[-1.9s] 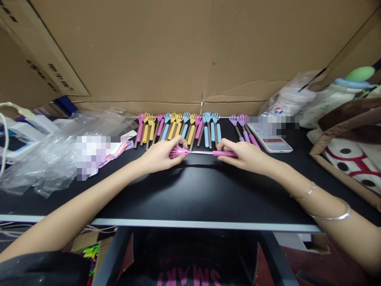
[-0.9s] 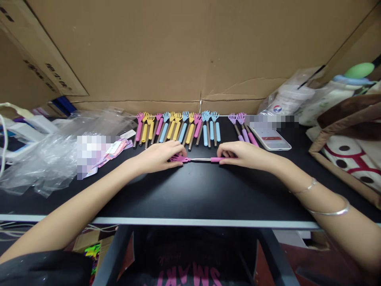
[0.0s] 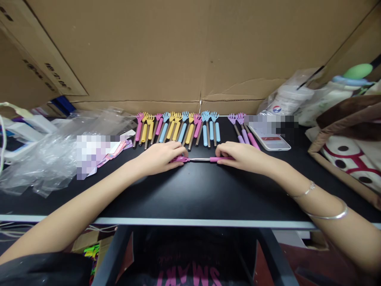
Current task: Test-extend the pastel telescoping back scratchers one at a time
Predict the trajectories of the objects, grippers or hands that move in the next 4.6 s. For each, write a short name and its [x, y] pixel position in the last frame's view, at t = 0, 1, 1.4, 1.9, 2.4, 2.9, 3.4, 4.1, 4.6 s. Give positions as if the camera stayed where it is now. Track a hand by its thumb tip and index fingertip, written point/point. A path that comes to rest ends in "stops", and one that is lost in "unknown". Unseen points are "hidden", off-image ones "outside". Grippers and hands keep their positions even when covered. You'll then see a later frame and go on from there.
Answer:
left hand: [183, 161]/[184, 158] [185, 160]/[184, 158] [186, 161]/[185, 158] [185, 159]/[186, 157] [189, 162]/[187, 158] [190, 164]/[187, 161] stops
right hand: [217, 161]/[221, 160] [216, 160]/[221, 160] [214, 161]/[216, 161] [214, 160]/[212, 160] [209, 162]/[209, 161] [208, 165]/[210, 164] stops

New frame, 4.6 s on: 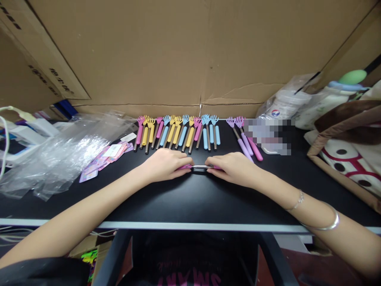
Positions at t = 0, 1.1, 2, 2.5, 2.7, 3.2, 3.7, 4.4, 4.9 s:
left hand: [190, 168]/[187, 166] [190, 168]/[187, 166] [190, 168]/[188, 166] [191, 162]/[188, 160] [193, 159]/[188, 158] [190, 162]/[189, 159] [187, 161]/[188, 158] [180, 164]/[183, 158] [174, 159]/[173, 153]
right hand: [208, 169]/[210, 169] [209, 170]/[210, 169] [208, 170]/[210, 170] [207, 164]/[210, 163] [206, 160]/[209, 160] [206, 164]/[206, 160] [208, 162]/[208, 161] [217, 166]/[215, 160] [226, 164]/[225, 163]

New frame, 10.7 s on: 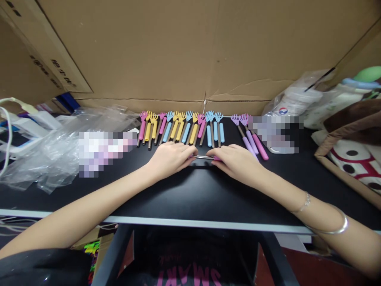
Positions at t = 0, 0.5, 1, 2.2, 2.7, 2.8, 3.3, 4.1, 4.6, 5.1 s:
pink telescoping back scratcher: [204, 157] [205, 154] [207, 151] [213, 138] [207, 150] [205, 143] [207, 139] [209, 139] [206, 152] [206, 145]
left hand: [194, 156]/[190, 155] [187, 153]/[184, 156] [164, 151]/[160, 160] [177, 141]/[174, 145] [191, 151]/[186, 152] [179, 143]/[174, 144] [151, 142]/[147, 147] [171, 141]/[169, 144] [189, 154]/[186, 154] [158, 149]/[150, 155]
right hand: [211, 160]/[209, 158] [220, 157]/[219, 159] [254, 155]/[253, 166] [252, 141]/[248, 145] [221, 152]/[220, 154] [230, 145]/[232, 149] [264, 143]/[271, 153] [253, 144]/[249, 151] [222, 155]/[225, 159] [256, 150]/[261, 160]

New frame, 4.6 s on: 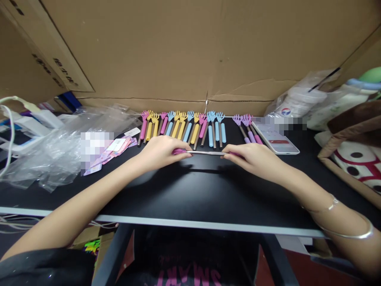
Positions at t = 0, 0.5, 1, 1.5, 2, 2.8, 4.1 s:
pink telescoping back scratcher: [207, 153] [208, 145] [207, 134] [202, 131] [207, 142] [208, 152] [208, 144]
left hand: [190, 154]/[187, 154] [159, 149]/[151, 154] [147, 141]/[139, 144] [143, 136]/[139, 141] [178, 142]/[174, 143] [191, 153]/[187, 152] [181, 144]/[177, 144]
right hand: [223, 156]/[226, 160] [258, 151]/[263, 161] [266, 139]/[271, 145] [260, 136]/[259, 140] [237, 144]/[238, 146] [224, 154]/[227, 157] [238, 148]/[236, 148]

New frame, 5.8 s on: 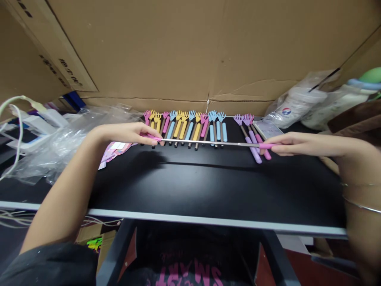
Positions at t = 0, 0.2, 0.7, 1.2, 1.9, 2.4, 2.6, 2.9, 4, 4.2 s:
pink telescoping back scratcher: [211, 143] [210, 142] [209, 126] [211, 110] [212, 120] [217, 118] [222, 118] [223, 120] [210, 147] [209, 153]
left hand: [157, 143]/[160, 147] [153, 144]/[154, 147] [152, 117]/[148, 118] [145, 94]/[132, 93] [146, 110]/[137, 110] [145, 110]/[138, 108] [145, 111]/[138, 109] [160, 115]/[152, 114] [192, 145]/[191, 139] [194, 151]/[192, 149]
right hand: [267, 145]/[260, 150] [272, 143]/[266, 149] [280, 136]/[275, 127] [297, 110]/[307, 108] [301, 114]/[304, 117] [312, 117]/[316, 114] unknown

